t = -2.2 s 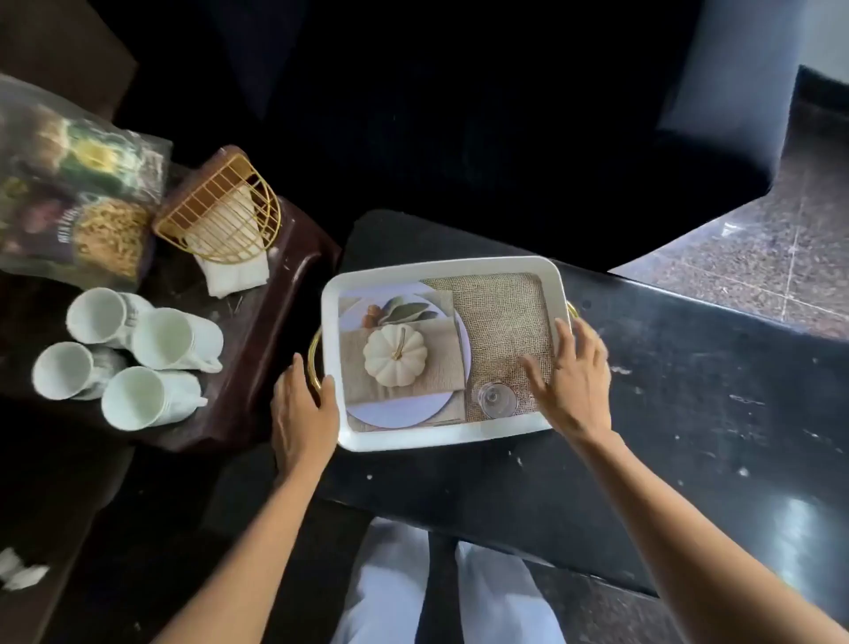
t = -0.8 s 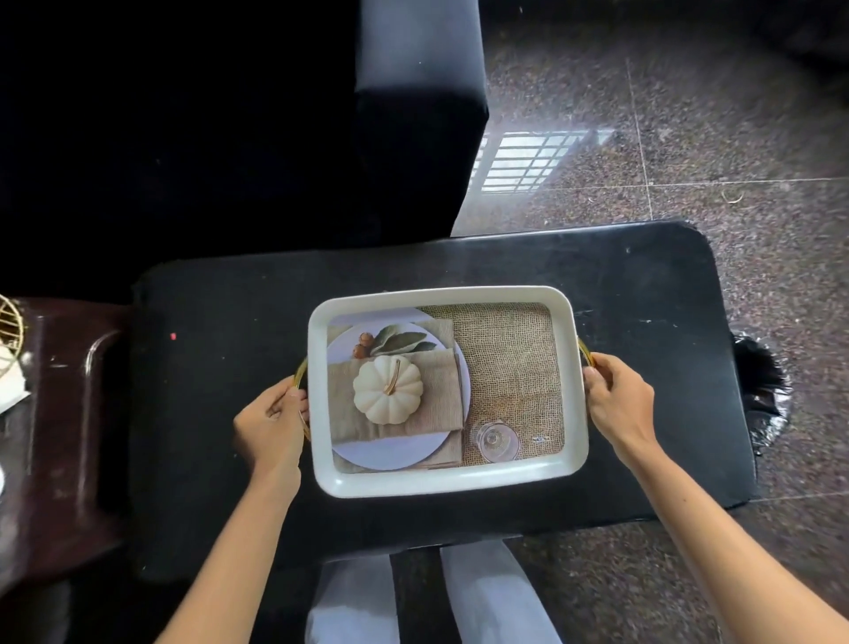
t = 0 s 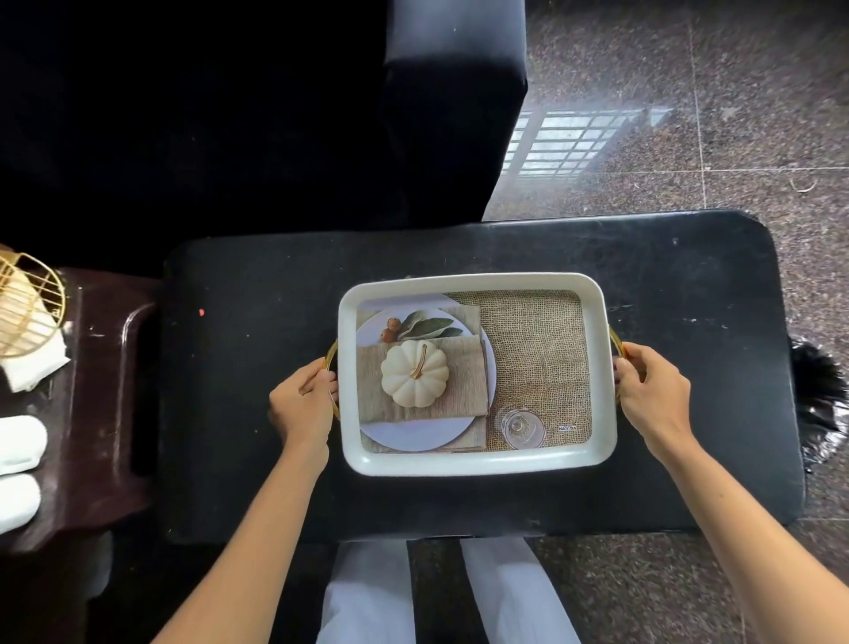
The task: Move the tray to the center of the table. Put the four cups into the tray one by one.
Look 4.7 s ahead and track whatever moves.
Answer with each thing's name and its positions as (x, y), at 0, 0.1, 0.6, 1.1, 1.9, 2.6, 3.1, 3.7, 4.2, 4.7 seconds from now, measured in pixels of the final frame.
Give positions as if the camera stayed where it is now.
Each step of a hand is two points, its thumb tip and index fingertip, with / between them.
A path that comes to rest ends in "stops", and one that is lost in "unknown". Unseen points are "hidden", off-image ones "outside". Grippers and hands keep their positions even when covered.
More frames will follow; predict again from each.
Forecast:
pale green-white cup: (13, 503) (13, 503) (13, 503) (13, 503) (19, 499) (99, 515) (365, 441) (385, 432) (383, 439) (379, 439)
left hand: (327, 371)/(320, 356) (328, 373)/(323, 358) (305, 383)/(304, 366) (23, 543)/(15, 520) outside (12, 545)/(3, 525) (318, 447)/(320, 432) (353, 434)/(354, 423) (347, 438)/(351, 427) (124, 483)/(131, 465)
right hand: (622, 360)/(614, 348) (622, 360)/(615, 349) (594, 359)/(603, 336) (268, 436)/(262, 415) (7, 517)/(1, 501) (112, 520)/(112, 517) (387, 461)/(386, 444) (413, 443)/(409, 429) (413, 447)/(406, 429) (259, 459)/(246, 431)

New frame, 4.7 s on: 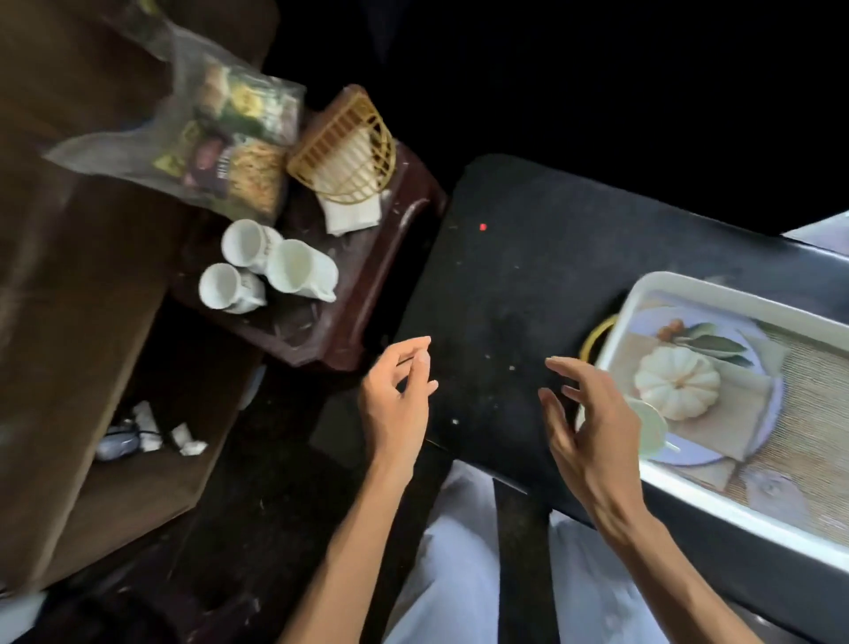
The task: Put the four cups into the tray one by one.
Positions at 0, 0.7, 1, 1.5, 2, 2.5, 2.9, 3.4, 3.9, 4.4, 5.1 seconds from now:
pale green-white cup: (300, 268) (299, 268) (300, 270) (358, 307) (586, 390) (756, 456) (724, 456) (708, 463) stops
left hand: (418, 355)/(429, 342) (255, 272)/(260, 262) (256, 271)/(265, 262) (314, 292)/(330, 281) (549, 362)/(567, 357) (726, 430)/(735, 428) (718, 430)/(715, 431) (698, 437)/(695, 435) (683, 402)/(684, 400) (439, 338)/(444, 318) (191, 295)/(190, 275)
right hand: (546, 393)/(549, 363) (314, 303)/(323, 283) (320, 297)/(321, 294) (386, 325)/(385, 315) (612, 422)/(623, 410) (790, 488)/(796, 477) (759, 485)/(764, 475) (746, 490)/(749, 483) (748, 498)/(768, 466) (574, 401)/(592, 363) (288, 322)/(299, 276)

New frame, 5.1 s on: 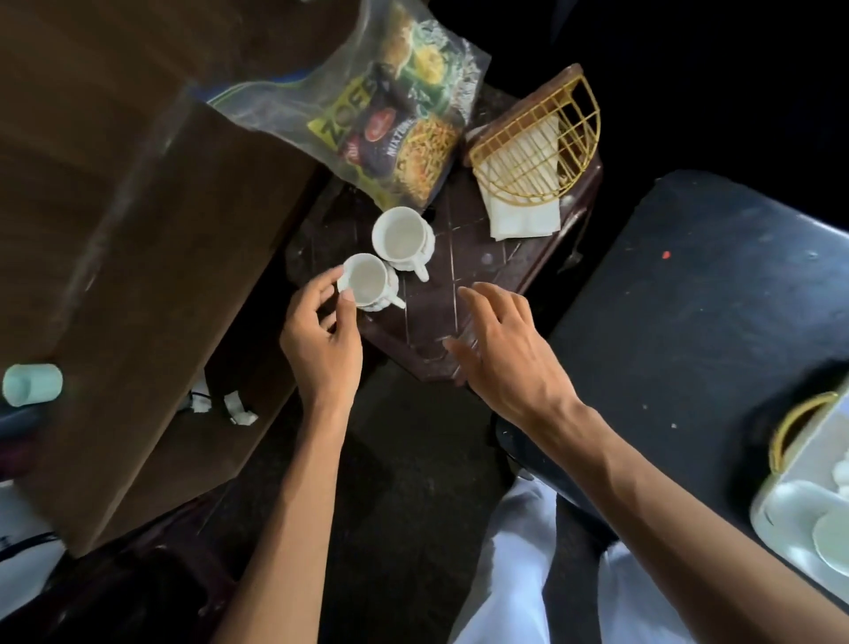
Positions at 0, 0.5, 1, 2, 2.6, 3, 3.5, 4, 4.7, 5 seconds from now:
small white patterned cup: (367, 281) (371, 284) (449, 331) outside outside stops
left hand: (344, 291)/(344, 266) (336, 276)/(345, 262) (419, 331)/(429, 314) outside (844, 460)/outside (842, 459)/outside (679, 392)/(692, 360) (381, 283)/(379, 255) (372, 225)/(382, 215) (378, 242)/(393, 229)
right hand: (451, 341)/(466, 286) (398, 316)/(404, 297) (499, 352)/(488, 350) outside outside outside (819, 453)/(837, 415) (515, 341)/(527, 306) (420, 281)/(431, 255) (438, 283)/(438, 268)

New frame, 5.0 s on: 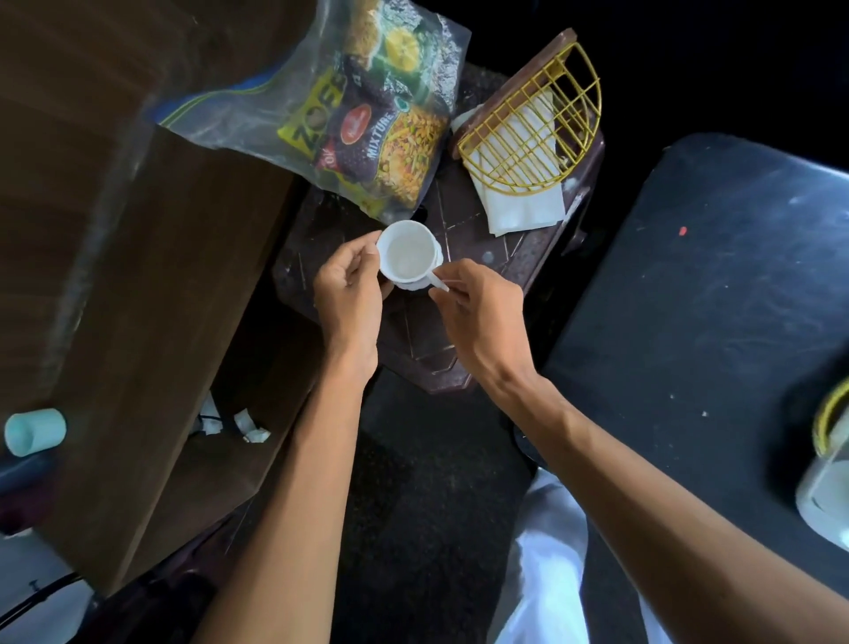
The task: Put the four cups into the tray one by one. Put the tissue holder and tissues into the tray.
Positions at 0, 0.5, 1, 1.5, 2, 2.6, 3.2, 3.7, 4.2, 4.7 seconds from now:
small white patterned cup: (409, 254) (598, 303) outside outside outside outside outside stops
gold wire tissue holder with wooden base: (531, 116) (531, 116) (531, 116) (531, 116) (531, 116) (531, 116) (531, 116) (531, 116) (531, 116) (560, 76)
left hand: (369, 253)/(384, 237) (544, 310)/(565, 295) outside outside outside outside (841, 400)/(842, 364) (584, 231)/(570, 180) (579, 177)/(580, 89) (608, 139)/(579, 51)
right hand: (439, 291)/(437, 275) (649, 332)/(650, 327) outside outside outside outside outside (673, 304)/(723, 223) (581, 236)/(622, 168) (630, 189)/(687, 136)

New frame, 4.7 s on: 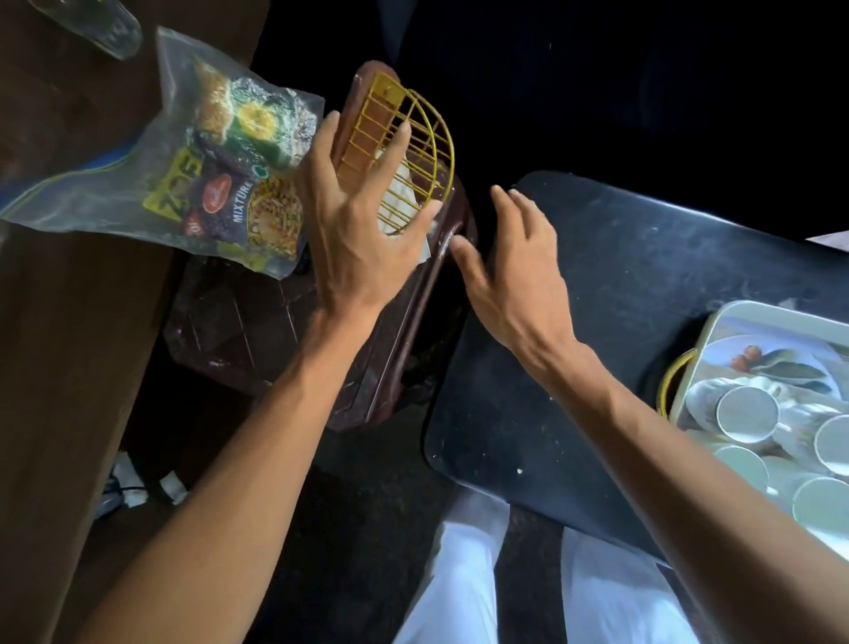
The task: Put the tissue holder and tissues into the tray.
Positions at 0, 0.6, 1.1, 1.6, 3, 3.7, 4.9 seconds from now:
gold wire tissue holder with wooden base: (389, 146) (725, 376) outside outside hidden hidden outside
white folded tissues: (401, 210) (401, 210) (401, 210) (401, 210) (401, 210) (378, 214) (838, 397)
left hand: (432, 199)/(393, 129) (778, 425)/(734, 344) outside outside (435, 274)/(414, 243) (370, 250)/(362, 235) (813, 338)/(757, 273)
right hand: (458, 237)/(501, 188) (795, 425)/(795, 389) outside outside (507, 308)/(541, 239) (418, 252)/(430, 235) outside

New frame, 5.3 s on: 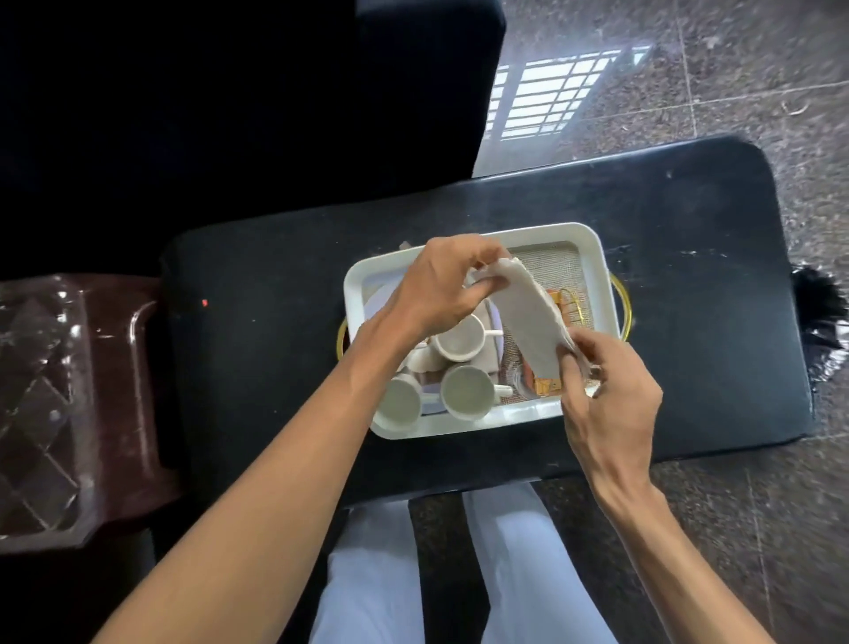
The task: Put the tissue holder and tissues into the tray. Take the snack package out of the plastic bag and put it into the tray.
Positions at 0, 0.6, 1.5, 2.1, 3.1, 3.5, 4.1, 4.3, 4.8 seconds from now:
white folded tissues: (533, 313) (581, 321) (555, 302) hidden hidden hidden hidden hidden hidden
clear zip bag with snack packets: outside outside outside outside outside outside outside (111, 319) (461, 423)
left hand: (500, 278)/(497, 268) (564, 284)/(569, 269) (472, 294)/(477, 251) (126, 382)/(85, 348) outside outside outside outside unknown
right hand: (568, 353)/(568, 333) (598, 374)/(606, 357) (512, 358)/(526, 330) (167, 381)/(196, 301) outside outside outside outside outside

